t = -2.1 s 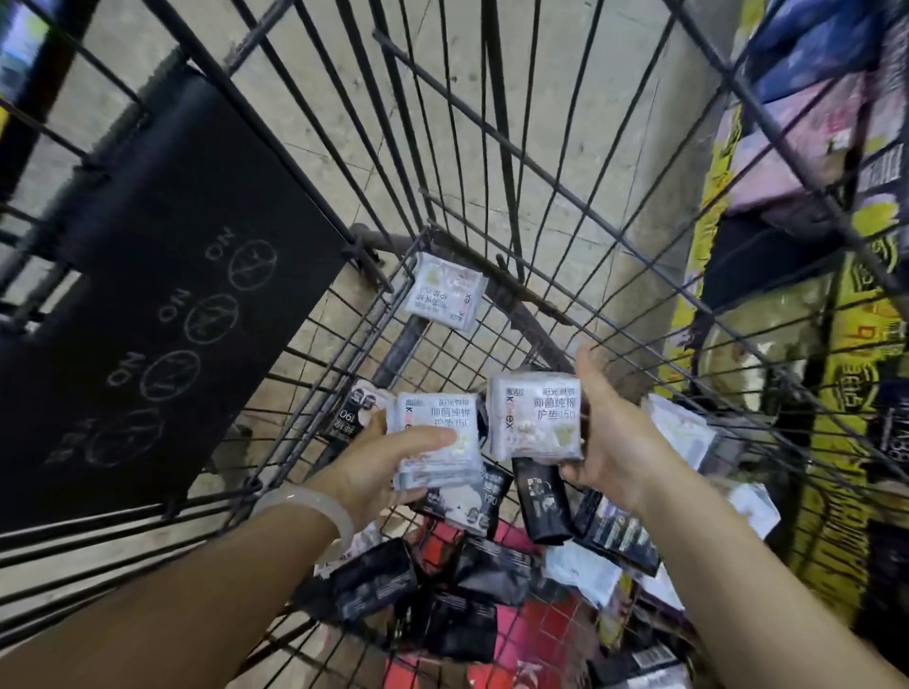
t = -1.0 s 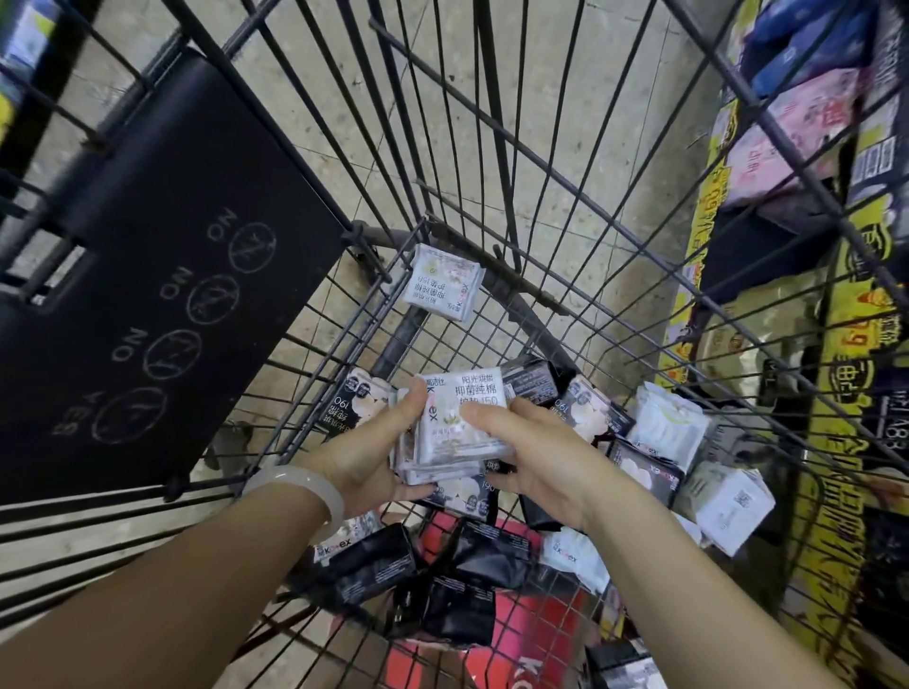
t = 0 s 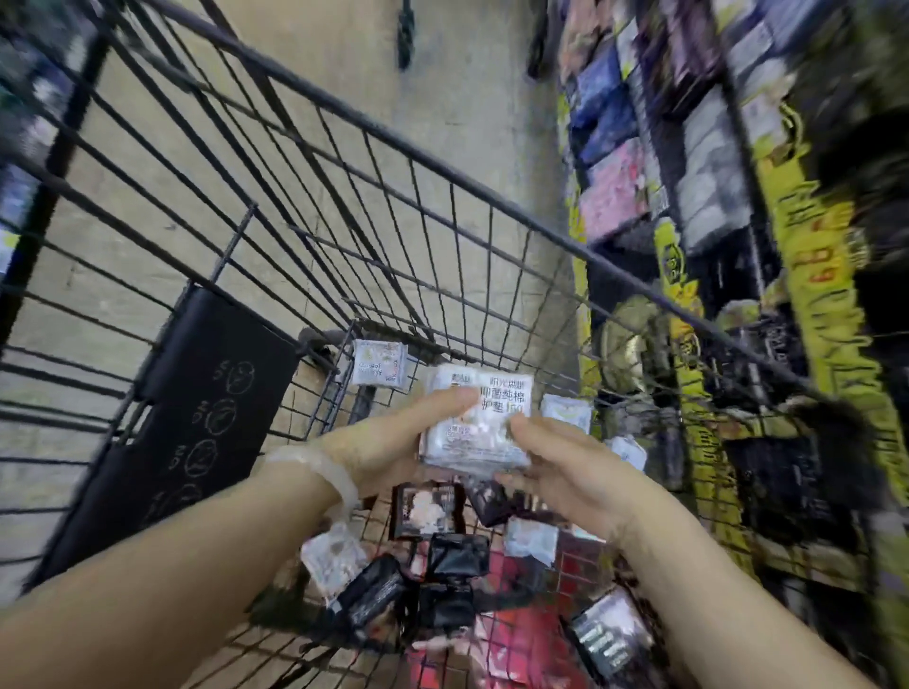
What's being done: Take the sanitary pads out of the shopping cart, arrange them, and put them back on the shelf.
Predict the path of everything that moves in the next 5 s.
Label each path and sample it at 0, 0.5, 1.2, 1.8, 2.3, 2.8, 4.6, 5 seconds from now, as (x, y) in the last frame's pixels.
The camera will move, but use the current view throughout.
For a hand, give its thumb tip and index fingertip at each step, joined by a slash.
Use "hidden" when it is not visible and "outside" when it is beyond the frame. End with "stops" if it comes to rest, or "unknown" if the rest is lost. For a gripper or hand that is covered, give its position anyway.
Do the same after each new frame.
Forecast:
small stack of white sanitary pad packs: (469, 443) (830, 461) hidden hidden hidden hidden hidden hidden
white sanitary pad pack: (479, 416) (871, 436) hidden hidden hidden hidden hidden hidden
left hand: (489, 396)/(498, 414) outside unknown
right hand: (501, 427)/(490, 424) outside/(869, 425) unknown

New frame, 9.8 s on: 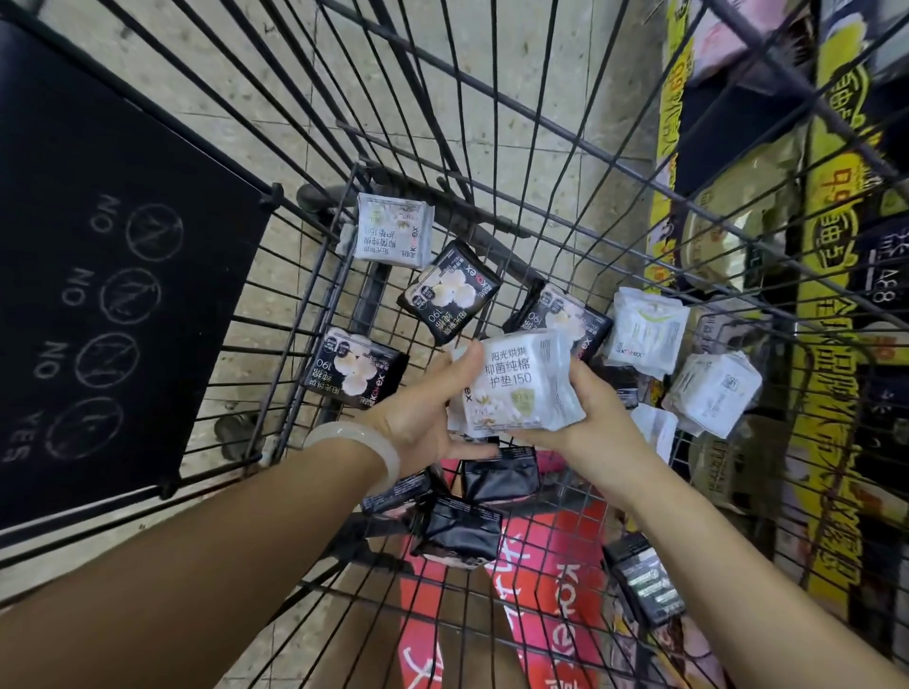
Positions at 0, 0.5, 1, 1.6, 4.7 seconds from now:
white sanitary pad pack: (476, 395) (475, 407) (369, 360) (405, 344) hidden
white sanitary pad pack: (521, 382) (479, 386) (373, 345) (404, 326) hidden
white sanitary pad pack: (393, 230) (393, 230) (377, 228) (441, 311) hidden
left hand: (495, 343)/(504, 356) (497, 393)/(499, 373) (378, 350)/(390, 335) (410, 324)/(407, 333) unknown
right hand: (494, 430)/(513, 356) (487, 392)/(496, 397) (373, 263)/(365, 173) (400, 325)/(448, 293) unknown

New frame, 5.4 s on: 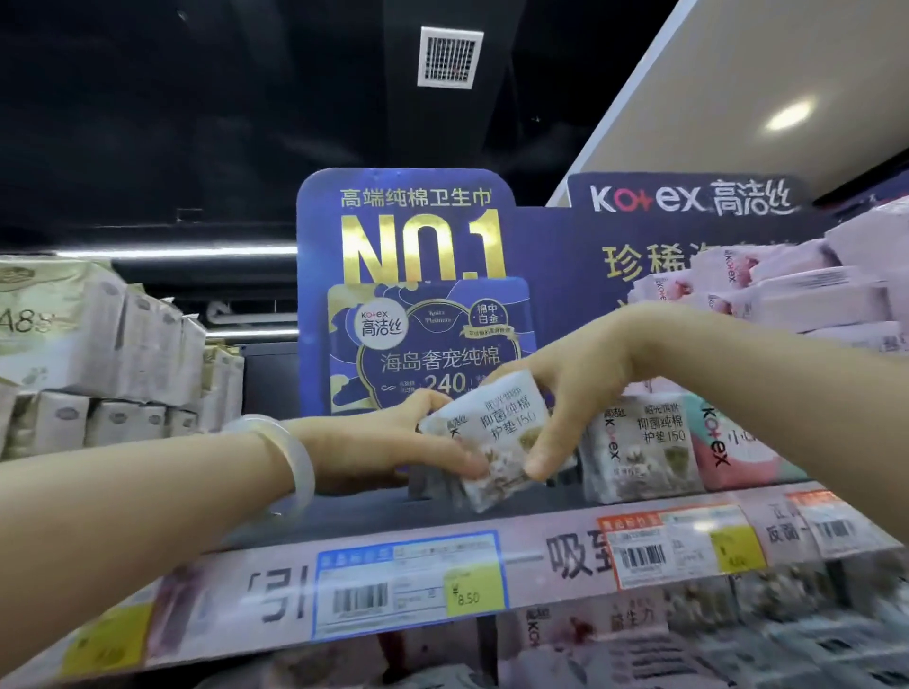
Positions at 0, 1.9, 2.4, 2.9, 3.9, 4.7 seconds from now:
white sanitary pad pack: (462, 455) (528, 455) (541, 475) hidden hidden hidden
white sanitary pad pack: (476, 448) (533, 452) (553, 474) hidden hidden hidden
white sanitary pad pack: (493, 438) (538, 448) (565, 471) hidden hidden hidden
left hand: (466, 483)/(475, 431) (522, 500)/(480, 384) (303, 514)/(302, 422) unknown

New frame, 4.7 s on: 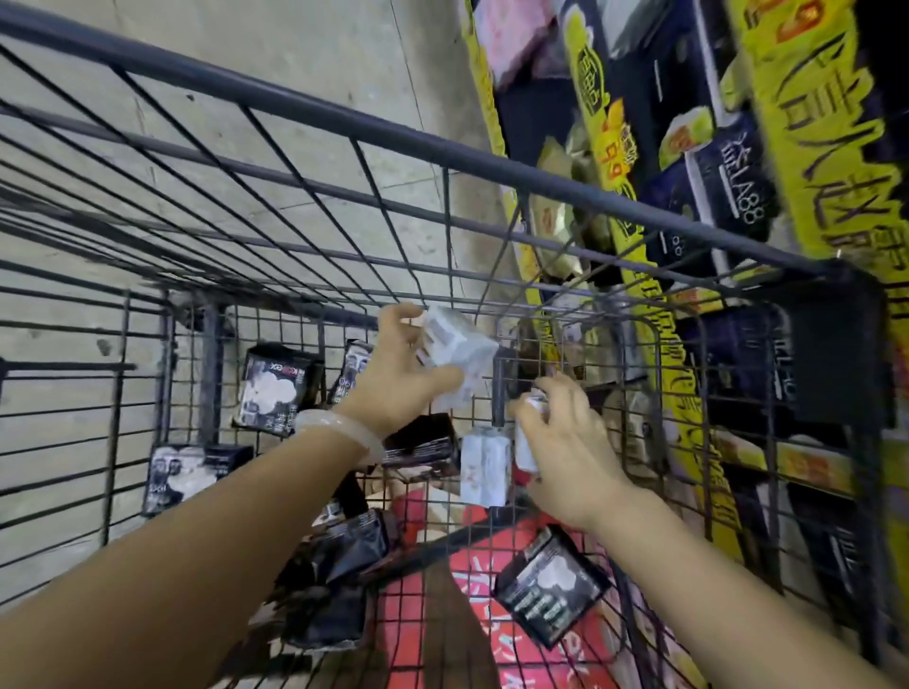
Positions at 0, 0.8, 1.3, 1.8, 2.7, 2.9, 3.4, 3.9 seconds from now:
white sanitary pad pack: (454, 355) (352, 390) (354, 404) (346, 411) (318, 446) (347, 454) (348, 462) (320, 452)
white sanitary pad pack: (484, 467) (475, 393) (413, 408) (420, 401) (328, 438) (330, 447) (333, 456) (310, 439)
left hand: (463, 369)/(436, 319) (339, 383)/(357, 376) (341, 407)/(356, 387) (324, 415)/(346, 389) (281, 374)/(350, 413) (322, 434)/(359, 416) (328, 449)/(356, 415) (260, 412)/(359, 406)
right hand: (525, 474)/(509, 396) (474, 429)/(479, 364) (440, 445)/(426, 357) (424, 429)/(435, 357) (373, 477)/(323, 447) (300, 510)/(311, 426) (371, 493)/(314, 384) (311, 503)/(334, 376)

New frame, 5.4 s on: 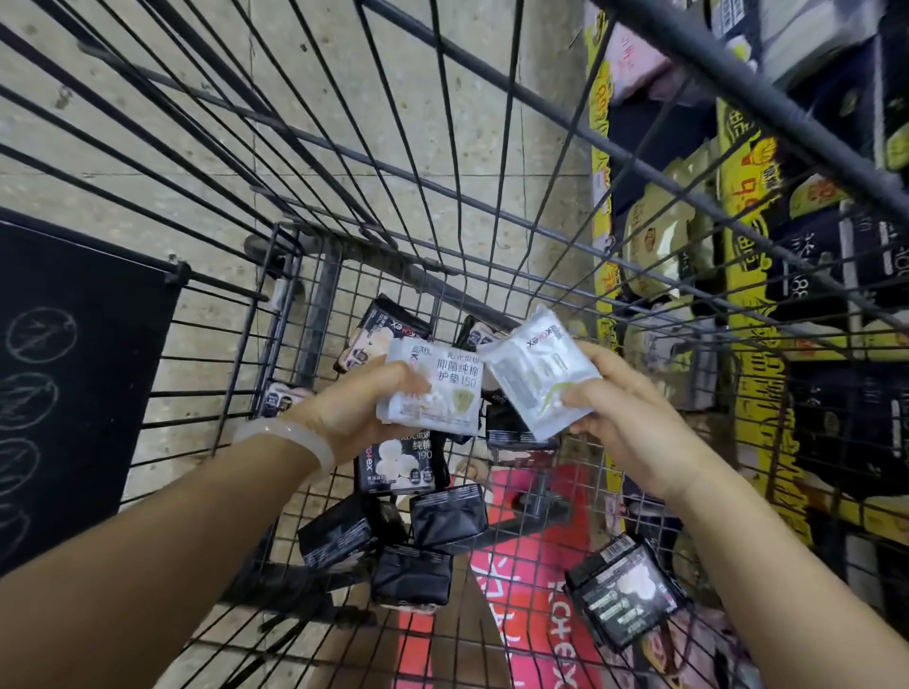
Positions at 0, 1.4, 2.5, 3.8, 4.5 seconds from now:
white sanitary pad pack: (541, 372) (508, 423) (519, 397) hidden hidden
right hand: (560, 401)/(540, 355) (511, 415)/(524, 382) (515, 412)/(510, 380) unknown

